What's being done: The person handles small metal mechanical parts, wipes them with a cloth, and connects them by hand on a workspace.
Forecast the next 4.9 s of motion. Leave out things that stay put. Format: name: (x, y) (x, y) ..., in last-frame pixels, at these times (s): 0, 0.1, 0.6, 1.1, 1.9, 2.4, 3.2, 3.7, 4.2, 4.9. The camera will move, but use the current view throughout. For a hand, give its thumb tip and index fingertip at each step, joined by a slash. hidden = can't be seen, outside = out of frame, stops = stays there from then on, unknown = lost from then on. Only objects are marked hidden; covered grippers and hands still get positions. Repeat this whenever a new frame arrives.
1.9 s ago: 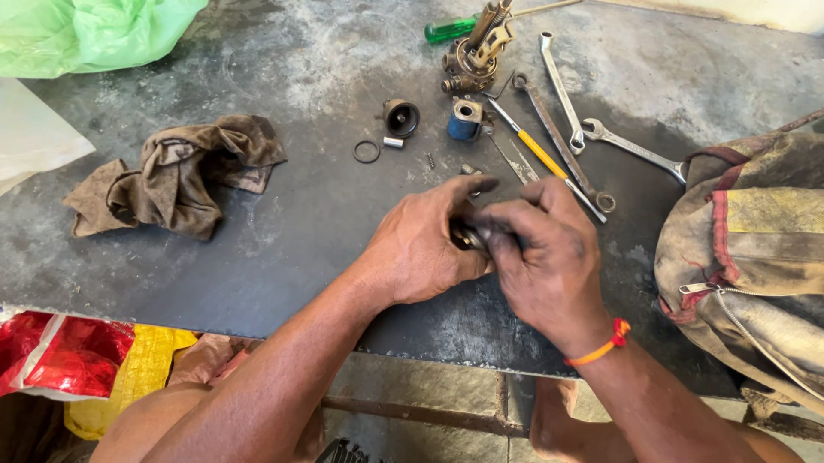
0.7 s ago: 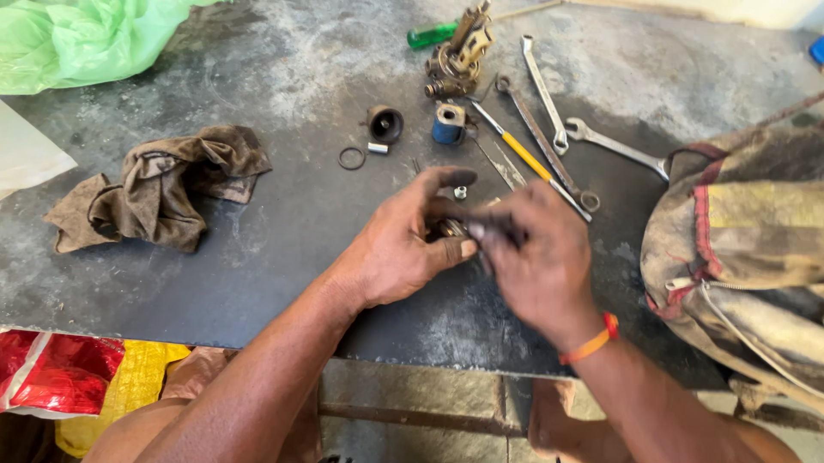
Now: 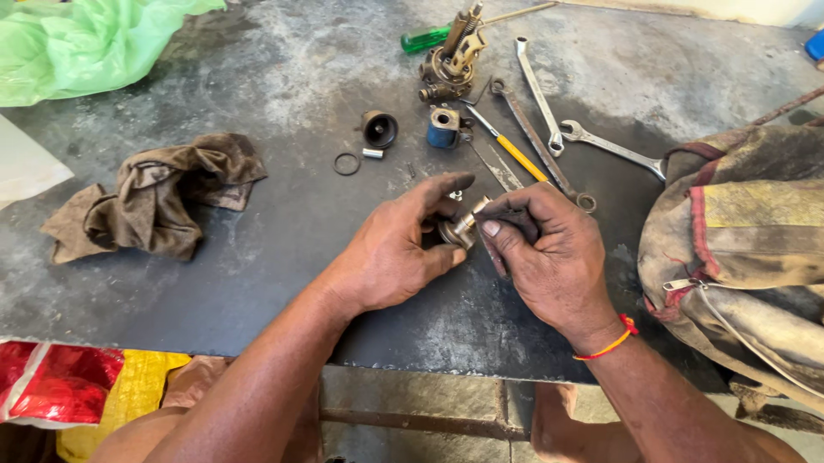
dark folded abrasive cloth: (507, 228) (503, 227) (503, 230) (511, 223) (490, 222) (484, 215) (489, 223) (484, 210) (492, 228) (489, 212)
left hand: (458, 257)/(466, 172) (456, 264)/(463, 175) (449, 268)/(474, 198) (450, 277)/(452, 212) (456, 266)/(448, 217) (457, 268)/(446, 226) (455, 261)/(440, 216) (464, 266)/(443, 220) (445, 269)/(450, 222) (460, 264)/(457, 224)
right hand: (487, 226)/(488, 219) (486, 227)/(489, 221) (481, 234)/(484, 225) (493, 221)/(490, 216) (476, 227)/(489, 229) (475, 222)/(487, 224) (468, 220)/(487, 230) (480, 209)/(487, 210) (493, 228)/(500, 228) (486, 218)/(501, 220)

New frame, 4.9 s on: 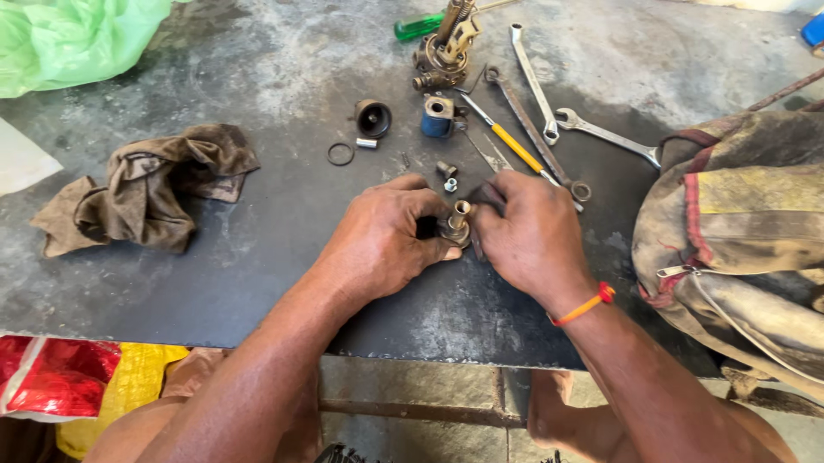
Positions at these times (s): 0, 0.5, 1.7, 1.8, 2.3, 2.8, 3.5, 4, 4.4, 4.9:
dark folded abrasive cloth: (484, 203) (484, 222) (532, 212) (524, 218) (487, 226) (488, 216) (490, 218) (488, 216) (546, 211) (485, 218)
left hand: (456, 256)/(452, 216) (448, 252)/(441, 216) (444, 258)/(447, 208) (440, 252)/(449, 214) (451, 260)/(449, 225) (453, 267)/(452, 233) (457, 257)/(448, 229) (457, 249)/(448, 220) (449, 260)/(449, 204) (453, 256)/(452, 214)
right hand: (481, 210)/(496, 211) (469, 214)/(476, 213) (523, 204)/(515, 206) (516, 214)/(505, 216) (485, 225)/(505, 230) (483, 225)/(496, 226) (475, 217)/(497, 225) (474, 216)/(494, 220) (531, 197)/(532, 214) (481, 218)/(484, 217)

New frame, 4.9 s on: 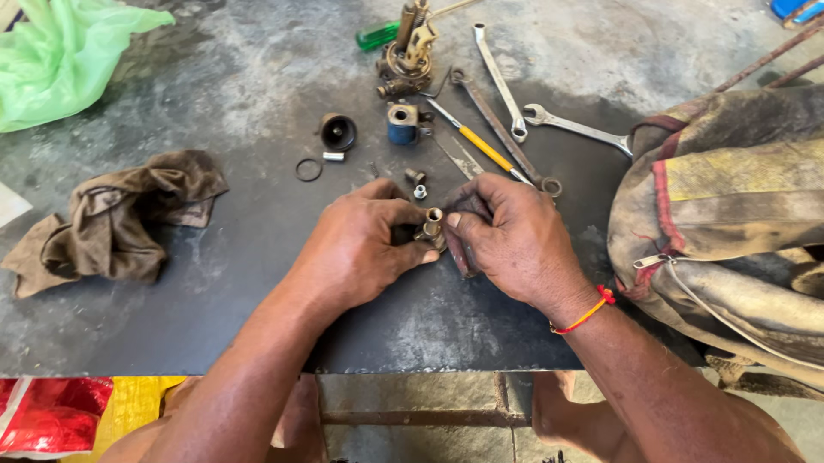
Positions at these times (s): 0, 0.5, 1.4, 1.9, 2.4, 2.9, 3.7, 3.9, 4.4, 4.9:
dark folded abrasive cloth: (462, 219) (457, 205) (451, 202) (474, 213) (462, 227) (457, 210) (491, 217) (481, 221) (465, 210) (469, 222)
left hand: (431, 259)/(428, 217) (435, 259)/(426, 218) (433, 259)/(423, 220) (422, 270)/(430, 223) (437, 266)/(422, 223) (437, 270)/(423, 231) (437, 273)/(433, 211) (430, 280)/(429, 221) (438, 265)/(428, 232) (436, 259)/(428, 228)
right hand: (458, 219)/(461, 218) (448, 213)/(457, 203) (444, 210)/(458, 211) (469, 215)/(474, 224) (459, 228)/(468, 231) (449, 223)/(458, 219) (478, 218)/(471, 220) (475, 224)/(481, 229) (457, 218)/(471, 217) (464, 222)/(475, 229)

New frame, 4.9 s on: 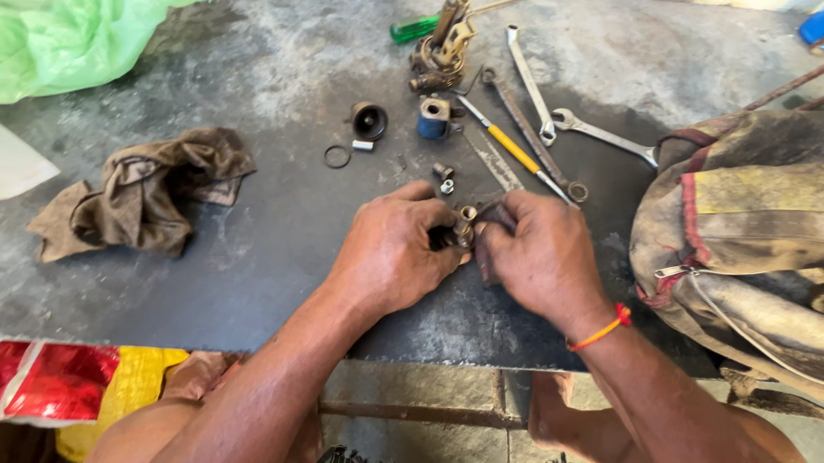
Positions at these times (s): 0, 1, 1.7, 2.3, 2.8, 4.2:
dark folded abrasive cloth: (493, 221) (494, 226) (485, 210) (509, 202) (495, 220) (491, 215)
left hand: (460, 256)/(453, 224) (466, 258)/(454, 223) (465, 252)/(456, 220) (448, 268)/(451, 216) (458, 266)/(452, 219) (462, 256)/(453, 222)
right hand: (488, 221)/(498, 229) (477, 223)/(497, 234) (484, 221)/(490, 236) (498, 205)/(501, 220) (491, 223)/(504, 230) (484, 219)/(492, 220)

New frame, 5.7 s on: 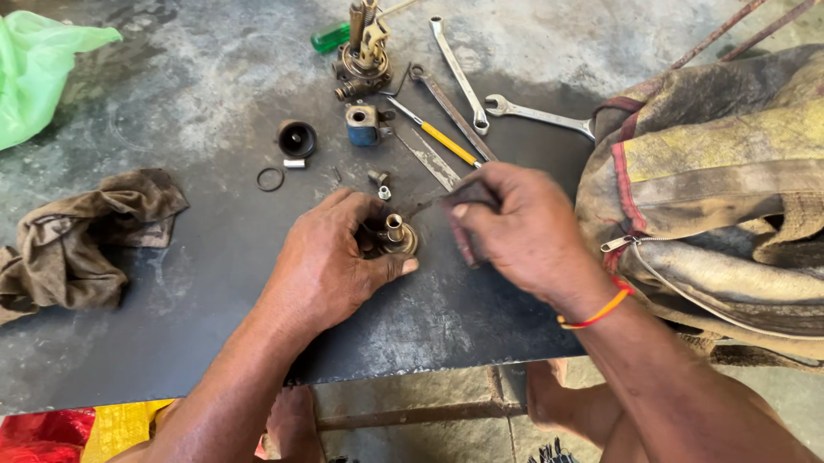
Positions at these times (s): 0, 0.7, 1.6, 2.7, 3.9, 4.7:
round metal part with tubular stem: (397, 235) (405, 232) (401, 240) (401, 236) (354, 208) (359, 184)
dark folded abrasive cloth: (469, 203) (427, 210) (439, 195) (430, 213) (472, 210) (439, 221)
left hand: (409, 266)/(383, 221) (411, 255)/(402, 231) (408, 254)/(397, 224) (408, 256)/(392, 232) (356, 214)/(356, 193) (337, 176)/(333, 155)
right hand: (455, 210)/(455, 217) (423, 216)/(423, 206) (427, 205)/(440, 221) (424, 219)/(441, 221) (465, 206)/(464, 209) (430, 221)/(424, 227)

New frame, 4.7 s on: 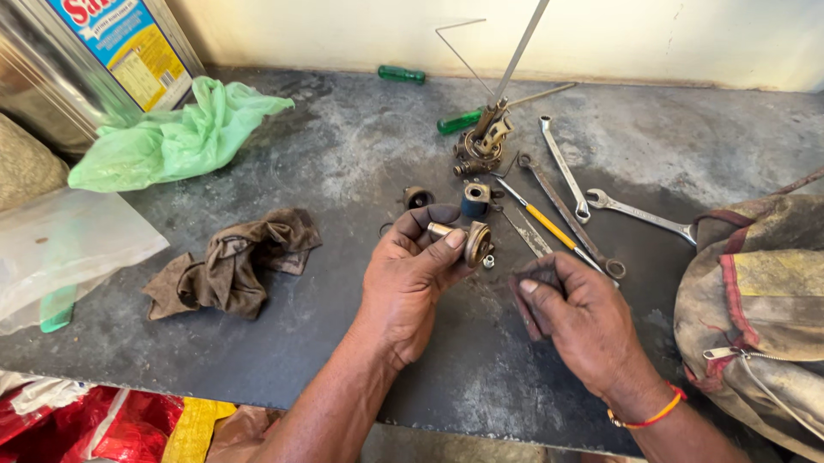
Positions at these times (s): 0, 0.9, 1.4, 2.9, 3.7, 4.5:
round metal part with tubular stem: (471, 242) (517, 283) (508, 257) (516, 264) (522, 274) (514, 270)
dark folded abrasive cloth: (533, 286) (540, 243) (568, 256) (535, 261) (531, 268) (537, 269)
left hand: (456, 233)/(452, 214) (512, 277)/(504, 263) (491, 242)/(490, 246) (498, 249)/(506, 246) (512, 275)/(487, 279) (503, 261)/(480, 270)
right hand: (525, 284)/(517, 288) (534, 232)/(528, 237) (558, 256)/(557, 243) (541, 268)/(526, 231) (540, 272)/(520, 248) (518, 290)/(512, 240)

